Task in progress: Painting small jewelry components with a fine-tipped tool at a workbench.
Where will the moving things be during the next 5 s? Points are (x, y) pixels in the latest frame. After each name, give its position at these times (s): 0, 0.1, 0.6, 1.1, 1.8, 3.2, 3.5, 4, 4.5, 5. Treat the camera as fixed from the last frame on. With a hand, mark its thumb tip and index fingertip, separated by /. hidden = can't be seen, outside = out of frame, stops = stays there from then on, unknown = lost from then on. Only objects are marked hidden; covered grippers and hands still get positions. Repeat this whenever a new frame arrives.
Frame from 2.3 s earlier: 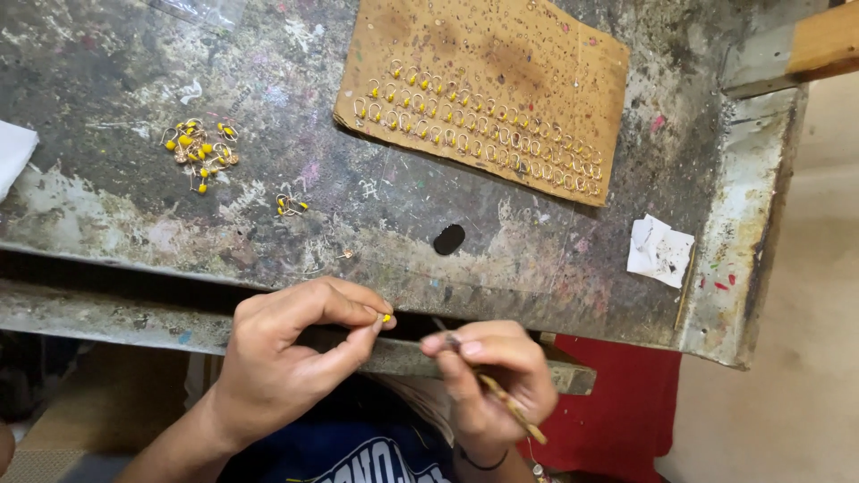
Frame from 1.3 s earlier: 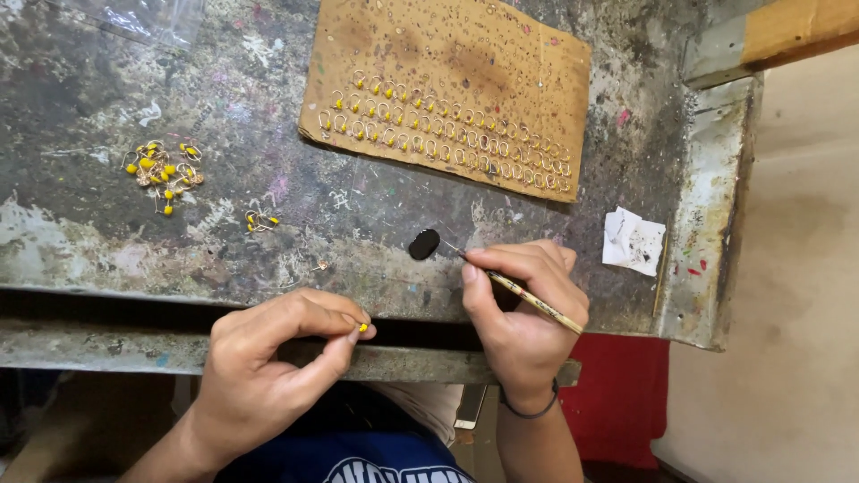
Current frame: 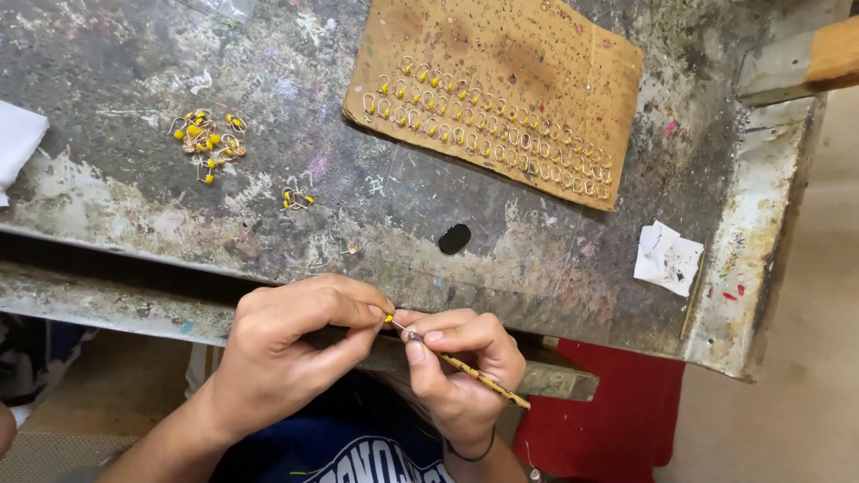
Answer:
fine-tipped painting tool with yellow patterned handle: (464, 368) (464, 368) (464, 367) (464, 366) (465, 369) (554, 335) (463, 375) (460, 371) stops
right hand: (410, 341)/(435, 347) (410, 340)/(435, 346) (410, 341)/(434, 346) (411, 338)/(434, 344) (414, 344)/(435, 348) (510, 294)/(519, 293) (416, 345)/(442, 349) (406, 341)/(428, 349) stops

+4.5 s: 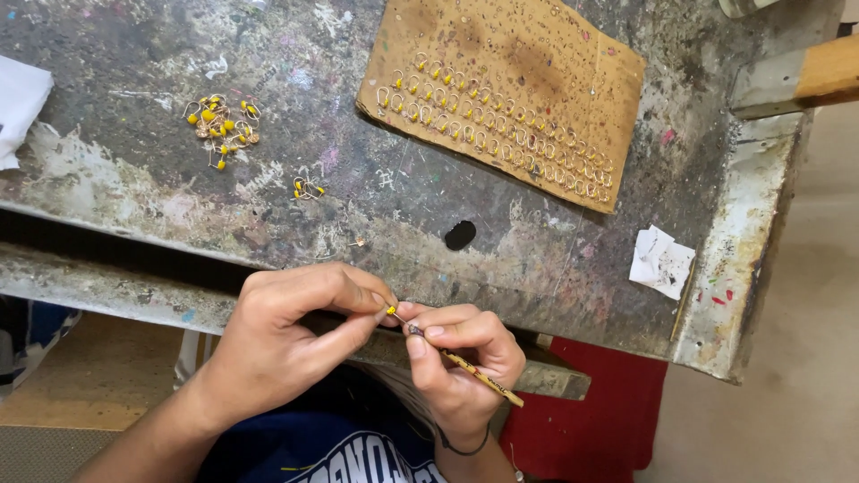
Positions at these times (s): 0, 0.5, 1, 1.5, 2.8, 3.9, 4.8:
fine-tipped painting tool with yellow patterned handle: (463, 364) (463, 364) (462, 362) (464, 363) (463, 362) (672, 312) (658, 387)
small gold earring with yellow bead: (391, 310) (392, 310) (391, 310) (391, 310) (391, 308) (391, 188) (401, 61)
left hand: (381, 311)/(377, 319) (382, 311)/(374, 318) (382, 311)/(374, 318) (381, 310)/(373, 317) (382, 308)/(375, 316) (376, 196)/(377, 179) (392, 44)/(398, 54)
right hand: (412, 335)/(435, 342) (412, 333)/(435, 343) (412, 334)/(434, 343) (414, 335)/(435, 343) (414, 334)/(435, 342) (660, 274)/(673, 277) (639, 351)/(648, 356)

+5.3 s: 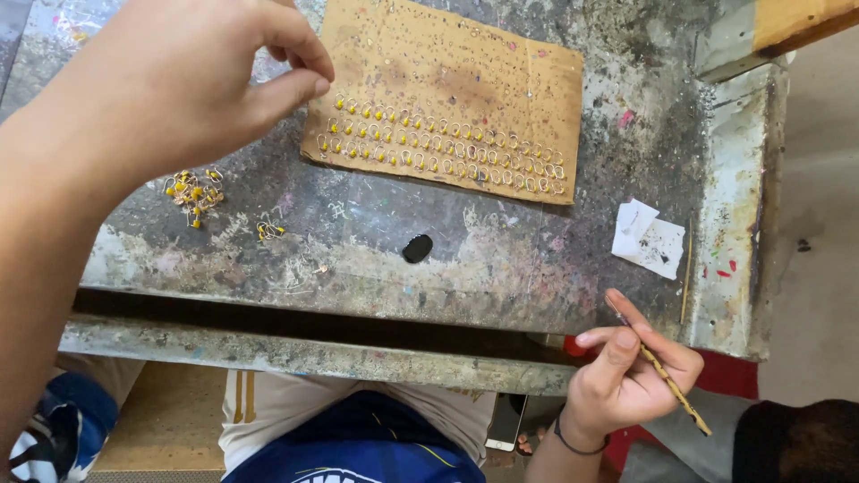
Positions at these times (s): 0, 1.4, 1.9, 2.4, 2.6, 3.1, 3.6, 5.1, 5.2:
fine-tipped painting tool with yellow patterned handle: (658, 366) (504, 288) (499, 285) (501, 284) (506, 290) (452, 378) (440, 374) stops
small gold earring with yellow bead: (323, 268) (321, 301) (364, 342) (366, 330) (366, 325) (369, 325) stops
left hand: (311, 85)/(313, 83) (317, 305)/(307, 295) (355, 342)/(360, 347) (359, 330)/(362, 335) (359, 325)/(357, 332) stops
right hand: (631, 332)/(646, 336) (468, 261)/(465, 269) (463, 259)/(463, 266) (463, 260)/(465, 265) (471, 268)/(475, 273) (403, 351)/(426, 355) (391, 346)/(412, 353) (385, 342)/(402, 352) (385, 343)/(405, 353)

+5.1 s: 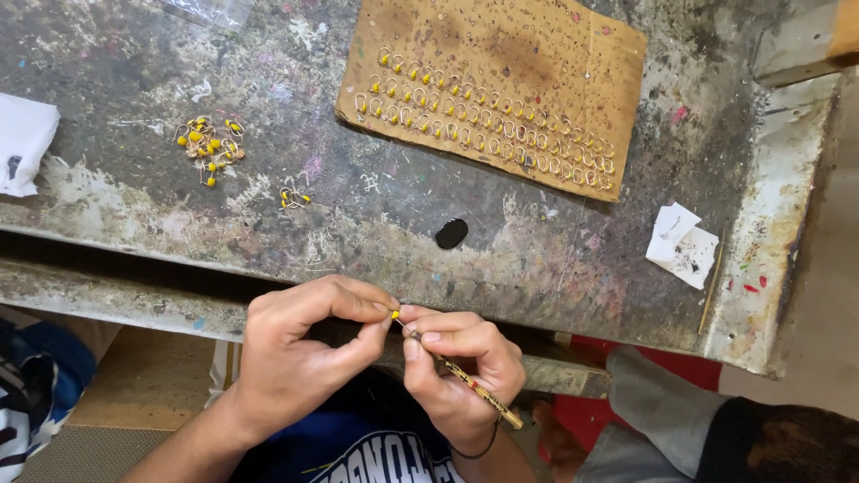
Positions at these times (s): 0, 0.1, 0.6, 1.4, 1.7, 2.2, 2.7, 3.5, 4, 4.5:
fine-tipped painting tool with yellow patterned handle: (463, 376) (463, 376) (462, 376) (543, 292) (535, 283) (549, 301) (474, 370) stops
right hand: (410, 335)/(428, 347) (410, 335)/(431, 349) (411, 335)/(429, 348) (507, 259)/(508, 269) (498, 253)/(501, 262) (507, 265)/(517, 272) (422, 341)/(446, 349) (415, 336)/(439, 343) stops

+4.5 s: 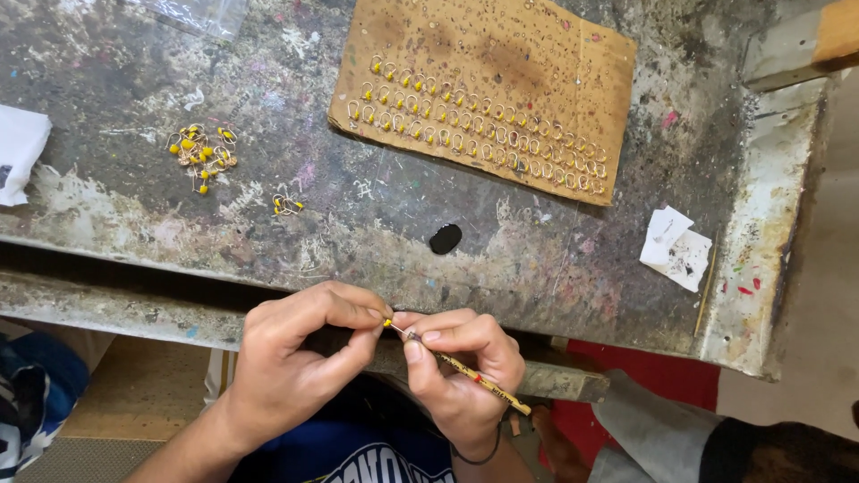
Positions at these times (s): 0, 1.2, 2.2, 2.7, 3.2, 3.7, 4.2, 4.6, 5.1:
fine-tipped painting tool with yellow patterned handle: (464, 370) (467, 371) (467, 367) (520, 370) (529, 289) (528, 290) (492, 386) (462, 368) (460, 367)
right hand: (409, 340)/(430, 347) (413, 340)/(435, 348) (415, 340)/(438, 347) (468, 333)/(476, 334) (491, 256)/(490, 262) (488, 254)/(488, 260) (454, 365)/(464, 357) (413, 344)/(440, 352) (411, 343)/(434, 350)

